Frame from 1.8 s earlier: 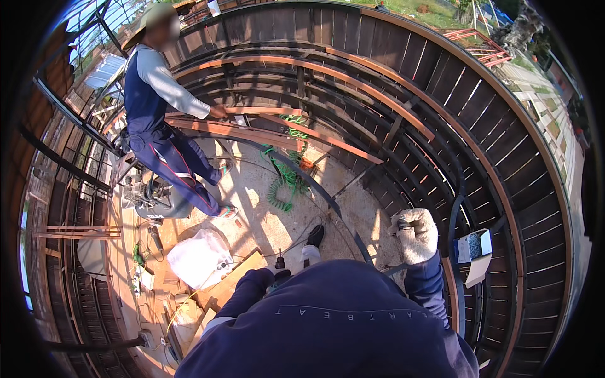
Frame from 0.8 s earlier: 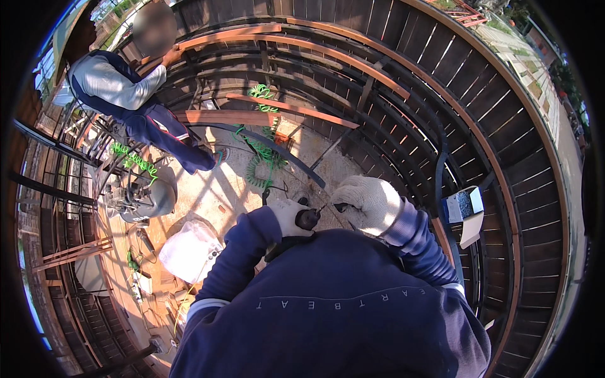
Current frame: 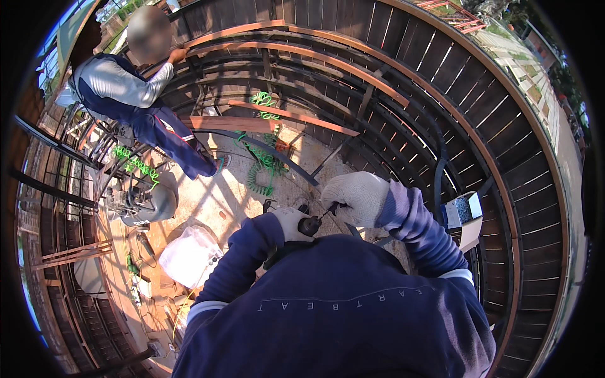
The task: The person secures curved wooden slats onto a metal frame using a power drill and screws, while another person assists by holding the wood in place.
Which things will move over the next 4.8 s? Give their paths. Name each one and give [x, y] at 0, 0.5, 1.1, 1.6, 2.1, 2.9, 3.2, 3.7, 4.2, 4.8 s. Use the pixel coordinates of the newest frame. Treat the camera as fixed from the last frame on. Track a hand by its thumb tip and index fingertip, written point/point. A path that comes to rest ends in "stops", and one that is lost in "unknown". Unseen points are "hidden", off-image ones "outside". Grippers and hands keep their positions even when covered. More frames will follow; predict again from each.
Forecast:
teal power drill: [304, 232] [298, 236] [261, 228] [193, 164] [192, 122] [249, 46] [258, 27] [256, 37] [276, 29] [266, 26]
long reddish wooden slat: [208, 37] [208, 37] [208, 37] [208, 37] [208, 37] [208, 37] [208, 37] outside outside outside
small metal screw: [330, 210] [323, 207] hidden hidden hidden [239, 14] outside [272, 6] [283, 2] [267, 6]
left hand: [313, 243]/[309, 230] [309, 241]/[307, 227] [273, 217]/[275, 211] [163, 145]/[181, 139] [169, 107]/[187, 105] [247, 21]/[261, 32] [258, 18]/[271, 19] outside outside outside
right hand: [338, 210]/[325, 202] [336, 213]/[310, 176] [330, 226]/[324, 192] [241, 183]/[234, 149] [199, 140]/[201, 105] [239, 67]/[264, 46] [234, 42]/[261, 39] [226, 51]/[255, 48] [250, 45]/[273, 43] [246, 35]/[268, 36]

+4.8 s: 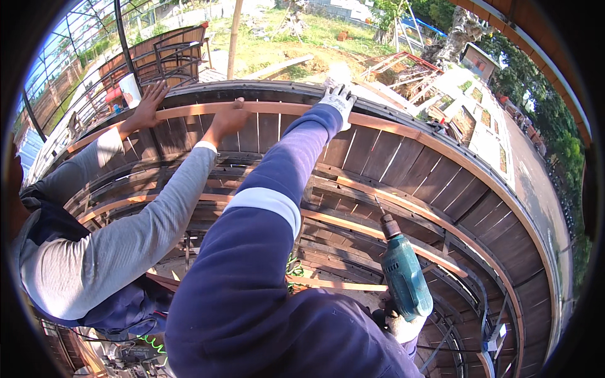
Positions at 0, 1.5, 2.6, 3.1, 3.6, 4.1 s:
teal power drill: [405, 274] [401, 233] [403, 191] [390, 185] [387, 179] [388, 184]
long reddish wooden slat: [255, 107] [258, 94] [271, 98] [267, 99] [271, 106] [271, 106]
small metal screw: [376, 199] [378, 165] [395, 129] [380, 122] stops
right hand: [393, 311]/[400, 285] [389, 261]/[395, 247] [386, 217]/[409, 199] [374, 211]/[399, 194] [370, 203]/[399, 185] [371, 210]/[401, 185]

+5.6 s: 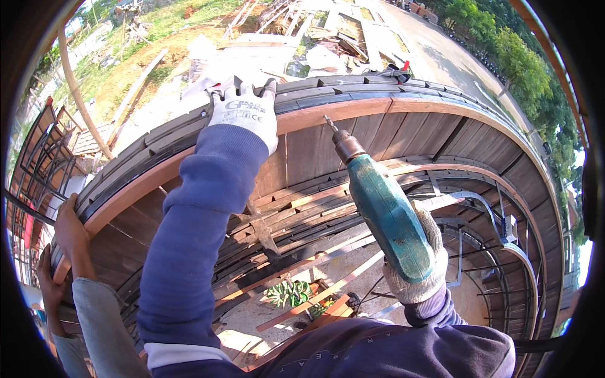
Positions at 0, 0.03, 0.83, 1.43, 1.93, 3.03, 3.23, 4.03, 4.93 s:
right hand: [388, 254]/[415, 207] [388, 254]/[415, 207] [390, 253]/[418, 207] [394, 249]/[422, 205] [408, 238]/[423, 202] [432, 205]/[409, 199] [432, 203]/[407, 200] [434, 198]/[405, 195] [397, 239]/[414, 194]

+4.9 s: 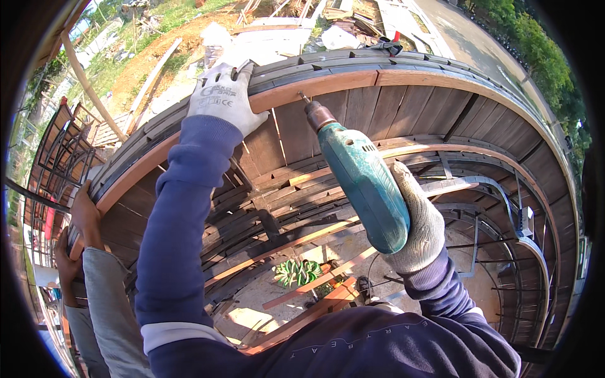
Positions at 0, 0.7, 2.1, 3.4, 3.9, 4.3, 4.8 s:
teal power drill: [363, 184] [455, 305] [364, 333] [355, 344] [352, 345] [354, 343] [349, 346]
blue and white cardboard screw box: [526, 221] [526, 221] [505, 182] [445, 167] stops
left hand: [260, 113]/[244, 68] [425, 257]/[418, 225] [351, 320]/[352, 313] [332, 342]/[336, 334] [332, 341]/[336, 333] [335, 335]/[338, 327] [330, 340]/[335, 332]
right hand: [381, 220]/[398, 171] [446, 340]/[458, 304] [500, 196]/[499, 193] [444, 156]/[439, 151] [450, 150]/[447, 149] [455, 153]/[451, 152] [447, 157]/[442, 153]

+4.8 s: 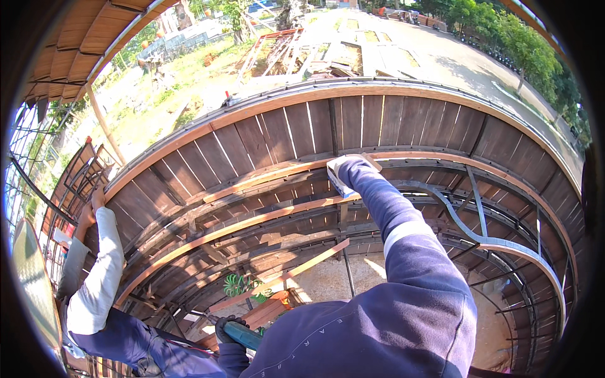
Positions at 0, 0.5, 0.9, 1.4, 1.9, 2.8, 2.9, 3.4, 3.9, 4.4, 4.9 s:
teal power drill: [243, 335] [242, 332] [246, 328] [247, 321] [266, 321] [271, 323] [272, 322] [269, 317] [246, 321] [174, 281] [141, 238]
small metal screw: hidden hidden hidden hidden hidden [268, 288] [268, 288] [260, 288] [182, 265] [127, 240] [116, 204]
left hand: [221, 319]/[231, 318] [222, 315]/[233, 314] [225, 312]/[235, 311] [231, 300]/[242, 301] [274, 310]/[266, 300] [284, 317]/[273, 306] [284, 316]/[272, 306] [280, 311]/[270, 301] [251, 306]/[247, 296] [145, 257]/[160, 250] [126, 221]/[139, 214]
right hand: [339, 168]/[339, 167] [337, 172]/[339, 170] [349, 161]/[349, 160] [313, 249]/[306, 242] [280, 273]/[270, 264] [282, 279]/[265, 276] [282, 277]/[267, 276] [267, 283]/[259, 283] [249, 284]/[226, 265] [195, 309]/[181, 277] [154, 259]/[146, 234]

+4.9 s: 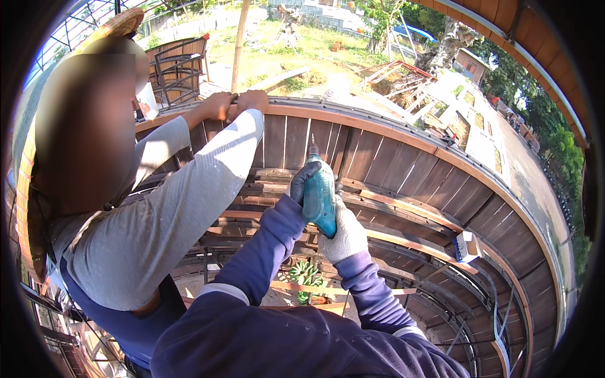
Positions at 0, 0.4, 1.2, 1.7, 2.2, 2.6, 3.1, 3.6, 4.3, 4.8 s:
teal power drill: [320, 196] [311, 165] [308, 161] stops
small metal screw: [313, 135] [308, 112] stops
left hand: [315, 164]/[330, 168] [305, 137]/[324, 144] [317, 174]/[300, 145] [311, 187]/[298, 161] [310, 185]/[298, 160] [311, 182]/[299, 158] stops
right hand: [325, 229]/[335, 199] [316, 195]/[326, 163] [311, 196]/[325, 165] [305, 204]/[324, 172] [308, 200]/[324, 167] [307, 199]/[325, 166] [308, 194]/[324, 167] [306, 201]/[325, 167] [312, 200]/[325, 165] [313, 201]/[323, 167]

